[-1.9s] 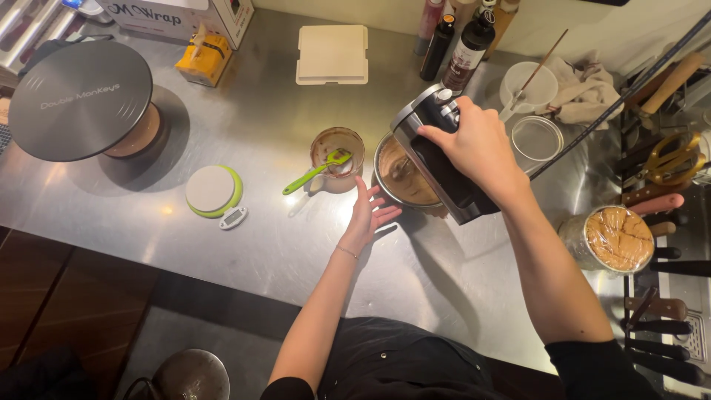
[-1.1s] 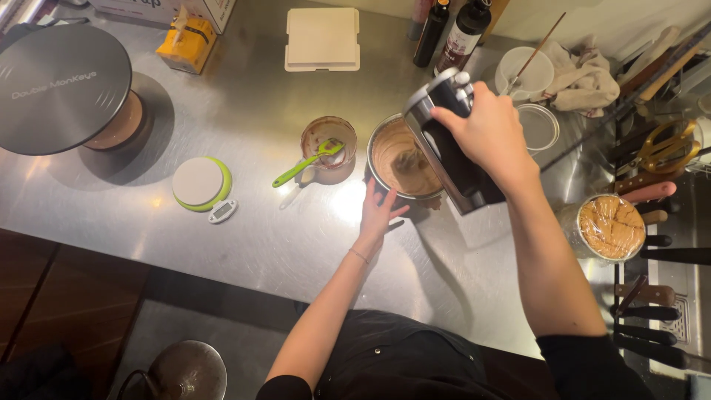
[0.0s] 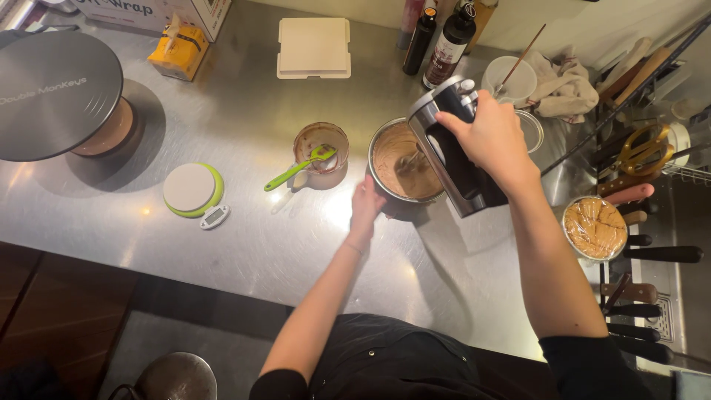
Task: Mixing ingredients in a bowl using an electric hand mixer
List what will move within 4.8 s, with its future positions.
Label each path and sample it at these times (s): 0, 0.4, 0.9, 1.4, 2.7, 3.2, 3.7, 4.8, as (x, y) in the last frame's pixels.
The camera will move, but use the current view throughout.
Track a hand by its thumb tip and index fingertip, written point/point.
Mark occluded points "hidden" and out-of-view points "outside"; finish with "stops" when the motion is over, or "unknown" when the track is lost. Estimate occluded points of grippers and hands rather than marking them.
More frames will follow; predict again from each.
black and silver electric hand mixer: (457, 149) (451, 154) (473, 165) (450, 142) (456, 162) (460, 159) (453, 160) (450, 170)
left hand: (366, 176)/(370, 180) (384, 183)/(383, 186) (367, 160)/(372, 166) (390, 188)/(391, 193) (373, 175)/(374, 179) (368, 181)/(373, 185) (378, 188)/(378, 192) (389, 195)/(390, 198)
right hand: (441, 116)/(475, 113) (433, 123)/(463, 126) (454, 135)/(486, 131) (439, 110)/(465, 111) (435, 133)/(468, 127) (441, 131)/(473, 121) (438, 133)/(464, 129) (424, 150)/(450, 130)

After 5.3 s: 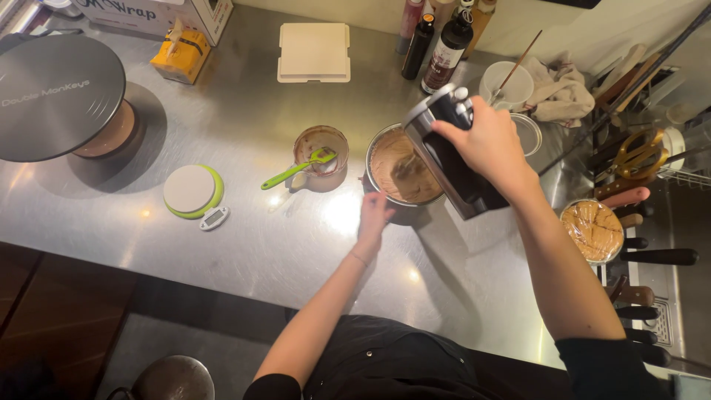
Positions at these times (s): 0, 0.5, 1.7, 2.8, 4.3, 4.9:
black and silver electric hand mixer: (454, 153) (450, 157) (448, 154) (449, 149) (445, 145) (472, 170)
left hand: (383, 190)/(381, 194) (378, 190)/(376, 195) (385, 192)/(386, 196) (375, 186)/(378, 193) (398, 206)/(398, 211) (378, 193)/(378, 196)
right hand: (434, 126)/(464, 117) (430, 134)/(458, 131) (427, 128)/(457, 126) (433, 119)/(462, 117) (427, 118)/(457, 112) (455, 144)/(480, 142)

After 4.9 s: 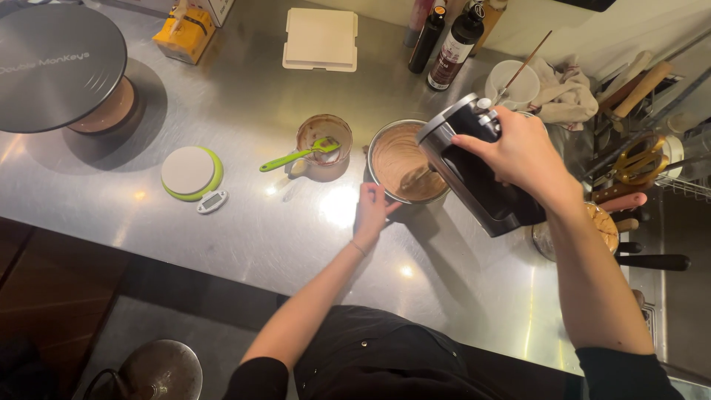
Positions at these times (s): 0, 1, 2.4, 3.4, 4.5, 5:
black and silver electric hand mixer: (478, 167) (463, 166) (476, 174) (466, 158) (468, 164) (498, 182)
metal mixing bowl of chocolate cream: (408, 162) (409, 167) (411, 166) (416, 168) (417, 167) (423, 170)
left hand: (379, 186)/(379, 190) (388, 193)/(386, 196) (398, 200)/(398, 205) (403, 200)/(401, 205) (407, 202)/(405, 207) (384, 170)/(382, 176)
right hand: (463, 140)/(487, 139) (443, 142)/(466, 122) (459, 144)/(486, 139) (447, 129)/(475, 130) (452, 137)/(480, 136) (478, 155)/(505, 136)

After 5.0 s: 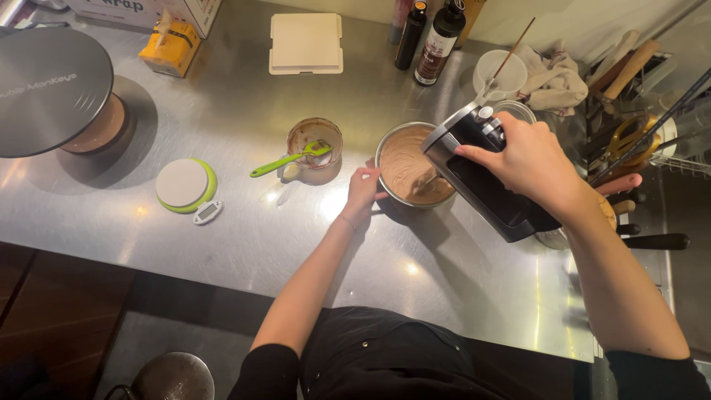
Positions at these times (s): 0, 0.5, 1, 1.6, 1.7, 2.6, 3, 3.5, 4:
black and silver electric hand mixer: (489, 172) (464, 137) (471, 158) (464, 138) (461, 145) (450, 152) (458, 152) (463, 147) (469, 159)
left hand: (377, 168)/(376, 174) (394, 191)/(393, 197) (376, 173)/(374, 178) (378, 173)/(378, 178) (376, 173)/(377, 178) (464, 98)/(435, 79) (461, 98)/(449, 82) (371, 167)/(366, 153) (308, 273)/(310, 264)
right hand: (466, 147)/(493, 126) (450, 109)/(474, 106) (449, 134)/(469, 119) (442, 115)/(466, 91) (438, 125)/(460, 104) (424, 127)/(443, 117) (428, 125)/(452, 115) (443, 125)/(464, 111) (446, 137)/(469, 118)

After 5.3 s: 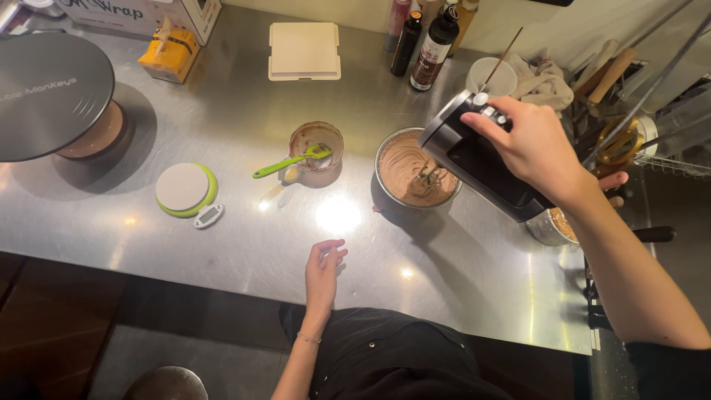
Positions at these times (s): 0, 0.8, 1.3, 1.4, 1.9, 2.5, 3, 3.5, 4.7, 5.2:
black and silver electric hand mixer: (487, 156) (462, 154) (479, 138) (464, 133) (476, 155) (472, 148) (473, 145) (480, 146) stops
left hand: (335, 250)/(339, 242) (394, 196)/(395, 201) (392, 197)/(390, 203) (391, 197)/(389, 203) (383, 189)/(377, 194) (487, 95)/(439, 77) (487, 89)/(443, 77) (469, 82)/(450, 74) (491, 90)/(444, 80) (474, 101)/(443, 78)
right hand: (471, 115)/(485, 109) (435, 140)/(454, 115) (460, 117)/(483, 92) (442, 113)/(465, 87) (449, 145)/(463, 113) (444, 120)/(449, 94) (443, 118)/(458, 97) (464, 87)/(461, 94) (478, 80)/(467, 135) (479, 90)/(458, 127)

